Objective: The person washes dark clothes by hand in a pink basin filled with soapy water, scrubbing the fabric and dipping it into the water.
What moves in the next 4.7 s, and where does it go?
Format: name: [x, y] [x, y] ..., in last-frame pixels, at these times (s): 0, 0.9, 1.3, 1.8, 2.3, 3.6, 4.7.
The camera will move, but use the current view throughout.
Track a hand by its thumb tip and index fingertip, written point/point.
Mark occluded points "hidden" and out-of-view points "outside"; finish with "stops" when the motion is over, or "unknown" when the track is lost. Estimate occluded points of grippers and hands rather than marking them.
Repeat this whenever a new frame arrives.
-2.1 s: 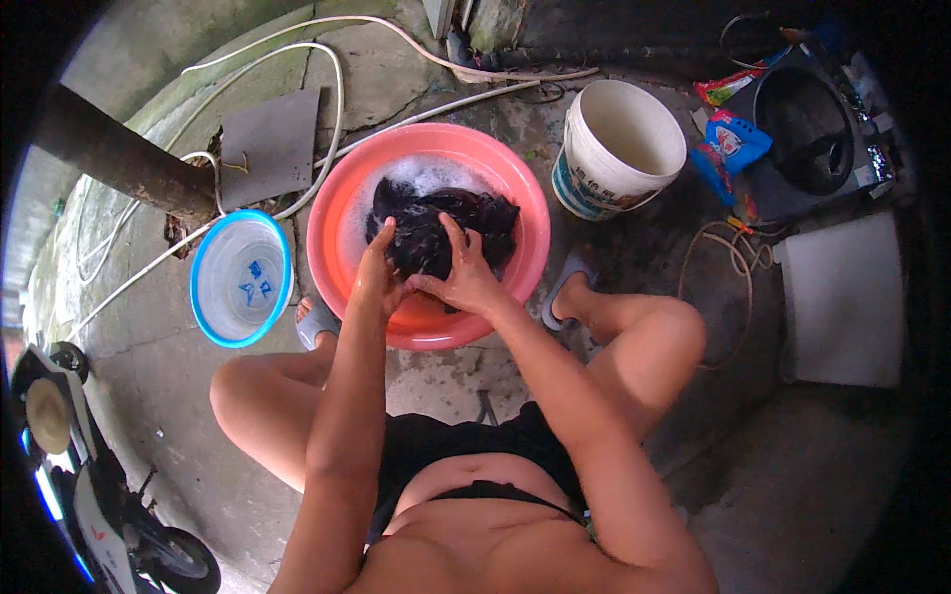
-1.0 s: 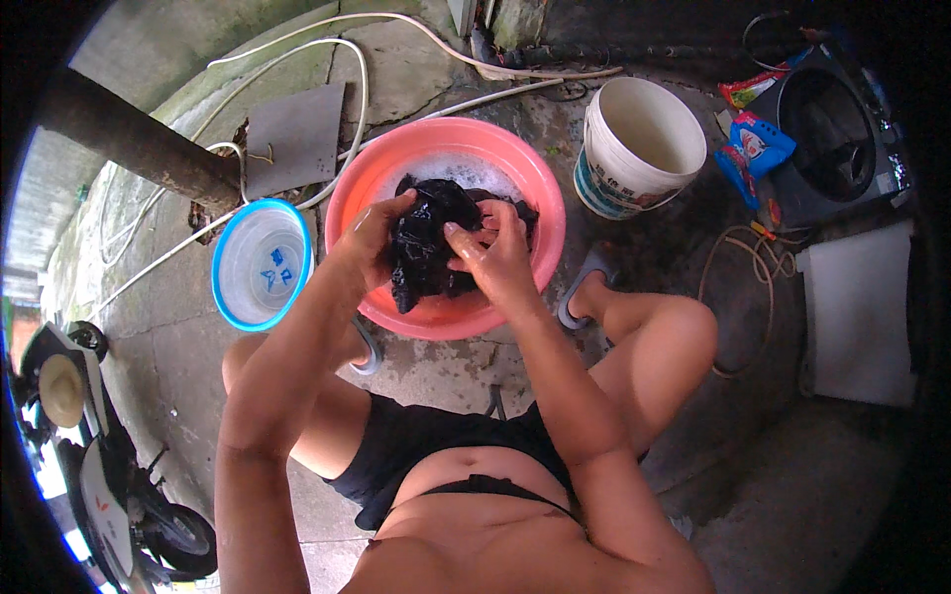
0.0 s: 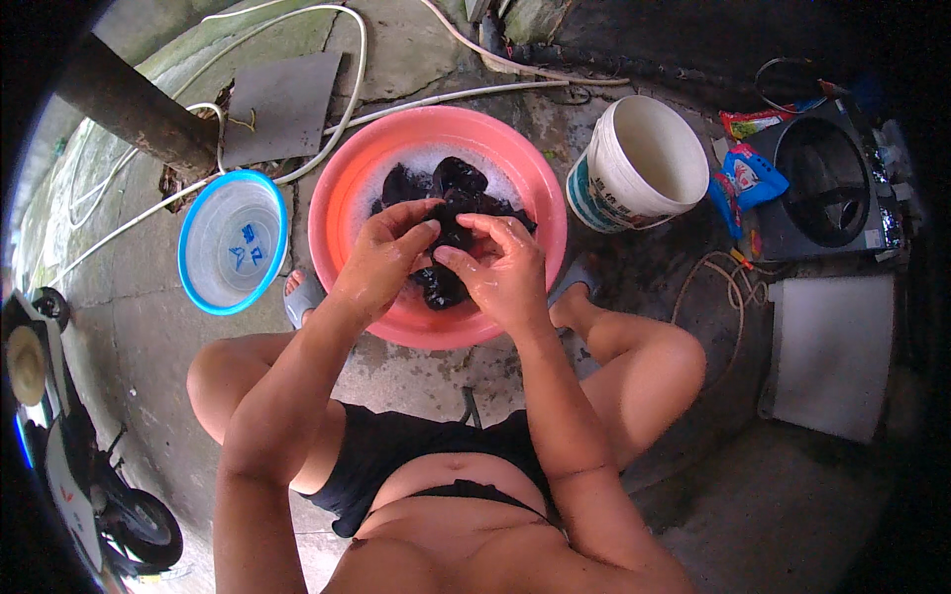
wet dark clothes: [444, 242] [461, 250] [463, 253] [471, 256] [451, 274] [463, 280] [455, 260]
left hand: [432, 229]/[442, 203] [402, 262]/[401, 229] [402, 271]/[400, 235] [410, 279]/[416, 243] [424, 270]/[431, 241] [426, 259]/[416, 251] [403, 272]/[417, 222]
right hand: [450, 248]/[465, 222] [519, 244]/[522, 221] [537, 249]/[541, 232] [546, 253]/[548, 234] [456, 274]/[462, 242] [481, 247]/[485, 252] [518, 254]/[509, 226]

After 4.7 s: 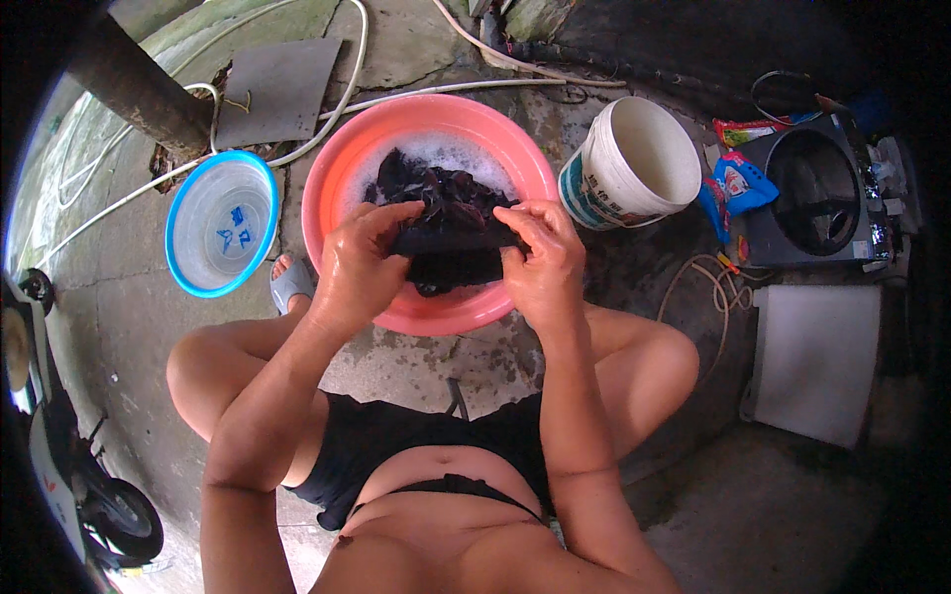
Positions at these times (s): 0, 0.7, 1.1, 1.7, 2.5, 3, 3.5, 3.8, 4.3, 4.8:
wet dark clothes: [452, 244] [443, 244] [443, 235] [432, 222] [441, 241] [467, 241] [436, 241] [424, 294] [439, 239] [436, 240]
left hand: [398, 254]/[415, 204] [397, 256]/[411, 206] [390, 251]/[413, 207] [426, 272]/[416, 207] [434, 192]/[426, 193] [460, 249]/[461, 224] [421, 274]/[413, 209] [410, 266]/[402, 254] [430, 198]/[408, 197] [438, 223]/[418, 186]
right hand: [514, 241]/[508, 212] [482, 248]/[490, 224] [491, 263]/[489, 231] [418, 250]/[433, 198] [442, 191]/[462, 198] [486, 198]/[503, 215] [432, 252]/[440, 208] [437, 254]/[444, 235] [462, 174]/[466, 177] [451, 186]/[471, 177]

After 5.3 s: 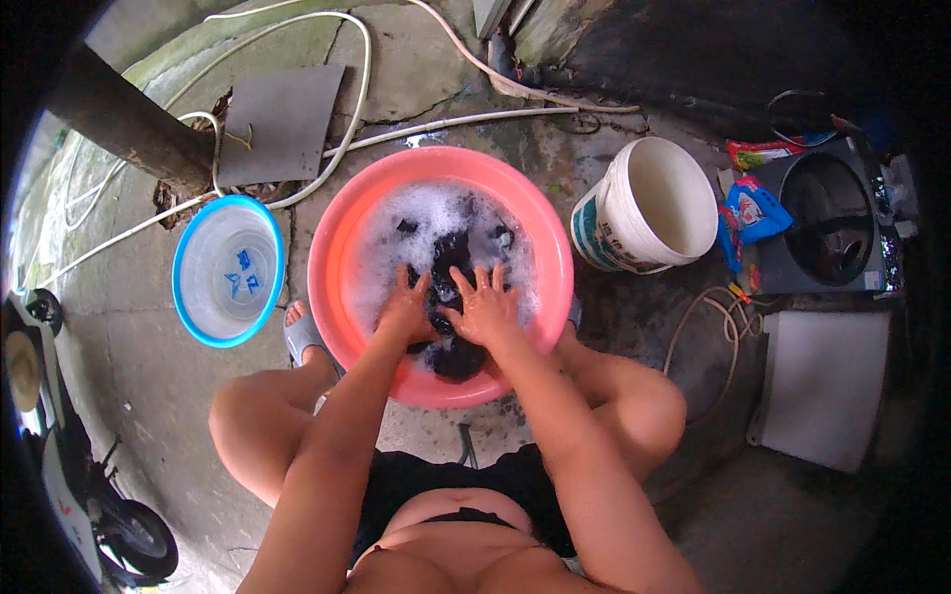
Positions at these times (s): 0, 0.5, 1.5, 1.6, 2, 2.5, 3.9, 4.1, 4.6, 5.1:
wet dark clothes: [449, 294] [432, 334] [441, 302] [444, 291] [447, 261] [435, 288] [435, 277] [448, 295] [463, 304] [567, 391]
left hand: [434, 336]/[427, 273] [402, 308]/[398, 305] [457, 311]/[439, 261] [454, 314]/[433, 242] [439, 320]/[418, 257] [425, 268]/[413, 266] [435, 295]/[411, 255] [441, 275]/[417, 258] [419, 255]/[408, 254] [400, 191]/[417, 195]
right hand: [445, 311]/[457, 268] [449, 278]/[458, 267] [471, 267]/[488, 230] [452, 276]/[461, 233] [451, 301]/[447, 258] [456, 266]/[469, 245] [439, 283]/[444, 244] [454, 275]/[453, 258] [452, 265]/[459, 253] [490, 225]/[446, 229]

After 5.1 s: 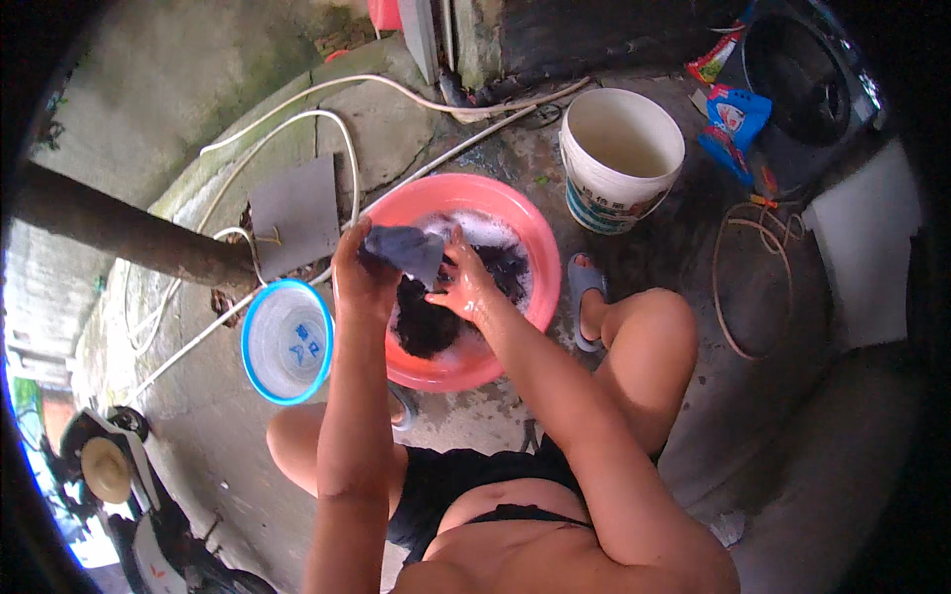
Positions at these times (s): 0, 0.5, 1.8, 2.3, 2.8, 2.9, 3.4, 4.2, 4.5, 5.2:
wet dark clothes: [453, 304] [453, 304] [453, 304] [453, 304] [453, 304] [453, 304] [453, 304] [432, 254] [435, 243] [393, 235]
small blue-gray cloth: [406, 251] [416, 322] [418, 305] [416, 301] [407, 307] hidden hidden hidden hidden hidden
left hand: [365, 224]/[380, 222] [421, 303]/[438, 286] [410, 288]/[429, 275] [418, 276]/[438, 270] [393, 288]/[411, 276] [426, 296]/[446, 285] [432, 297]/[452, 286] [464, 327]/[413, 276] [468, 331]/[429, 289] [431, 270]/[412, 253]
right hand: [460, 226]/[436, 247] [415, 304]/[424, 274] [420, 311]/[424, 292] [416, 312]/[425, 286] [407, 317]/[414, 291] [431, 298]/[438, 276] [440, 290]/[444, 273] [437, 295]/[428, 247] [457, 301]/[440, 262] [450, 223]/[463, 243]

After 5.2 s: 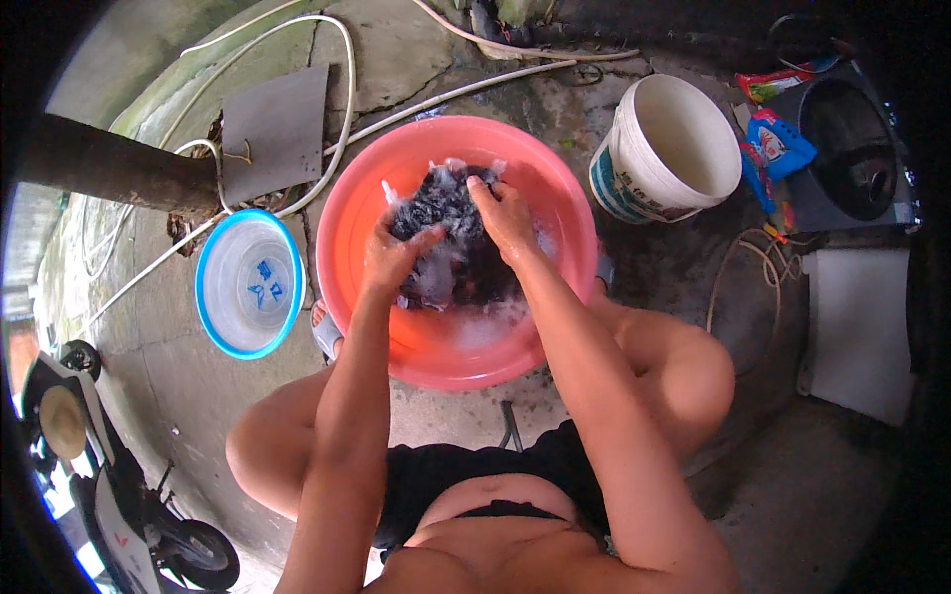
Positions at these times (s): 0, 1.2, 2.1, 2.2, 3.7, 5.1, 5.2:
wet dark clothes: [450, 238] [452, 290] [398, 288] [397, 291] [473, 280] [466, 286] [467, 288]
left hand: [437, 232]/[416, 204] [422, 294]/[420, 275] [410, 209]/[409, 209] [409, 209]/[407, 211] [466, 248]/[464, 247] [461, 250]/[459, 228] [460, 249]/[458, 230]
right hand: [472, 179]/[479, 204] [453, 254]/[457, 232] [493, 181]/[509, 197] [495, 185]/[514, 204] [505, 255]/[514, 228] [489, 218]/[491, 189] [490, 220]/[493, 192]

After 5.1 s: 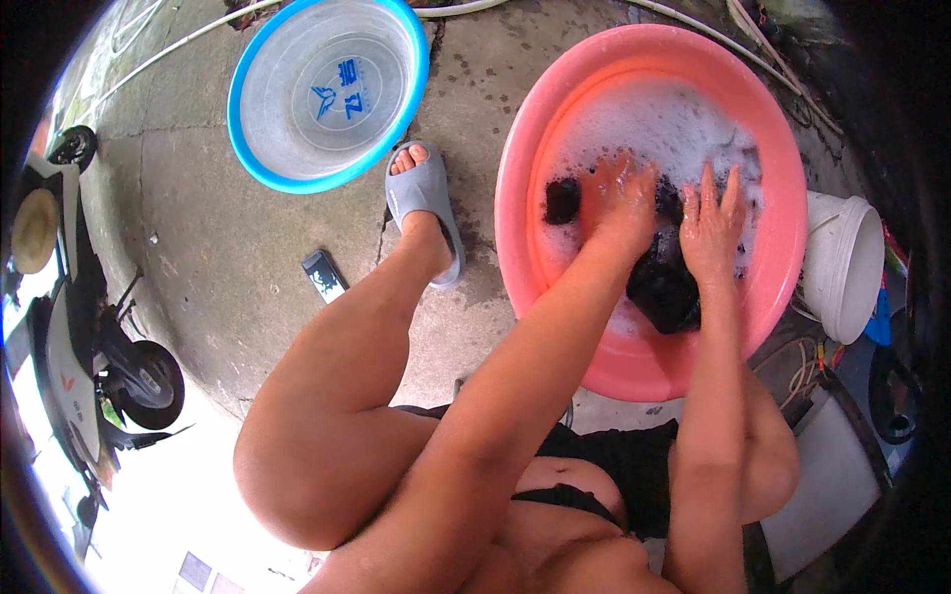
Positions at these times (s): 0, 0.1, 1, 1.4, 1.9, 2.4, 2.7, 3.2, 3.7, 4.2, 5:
wet dark clothes: [663, 275] [659, 276] [661, 242] [686, 266] [639, 255] [637, 274] [641, 240] [677, 268] [639, 240] [615, 252] [672, 250]
left hand: [641, 199]/[648, 170] [639, 196]/[644, 171] [646, 195]/[633, 166] [664, 239]/[685, 192] [601, 285]/[632, 204] [606, 229]/[596, 217] [633, 218]/[627, 173] [691, 231]/[698, 174] [620, 254]/[650, 181] [595, 181]/[576, 150] [726, 234]/[693, 197]
right hand: [688, 188]/[707, 160] [684, 187]/[702, 161] [698, 162]/[705, 164] [754, 269]/[758, 287] [647, 248]/[678, 207] [656, 194]/[681, 176] [685, 168]/[685, 168] [707, 288]/[735, 288] [635, 244]/[674, 202] [654, 203]/[662, 204] [693, 263]/[717, 247]

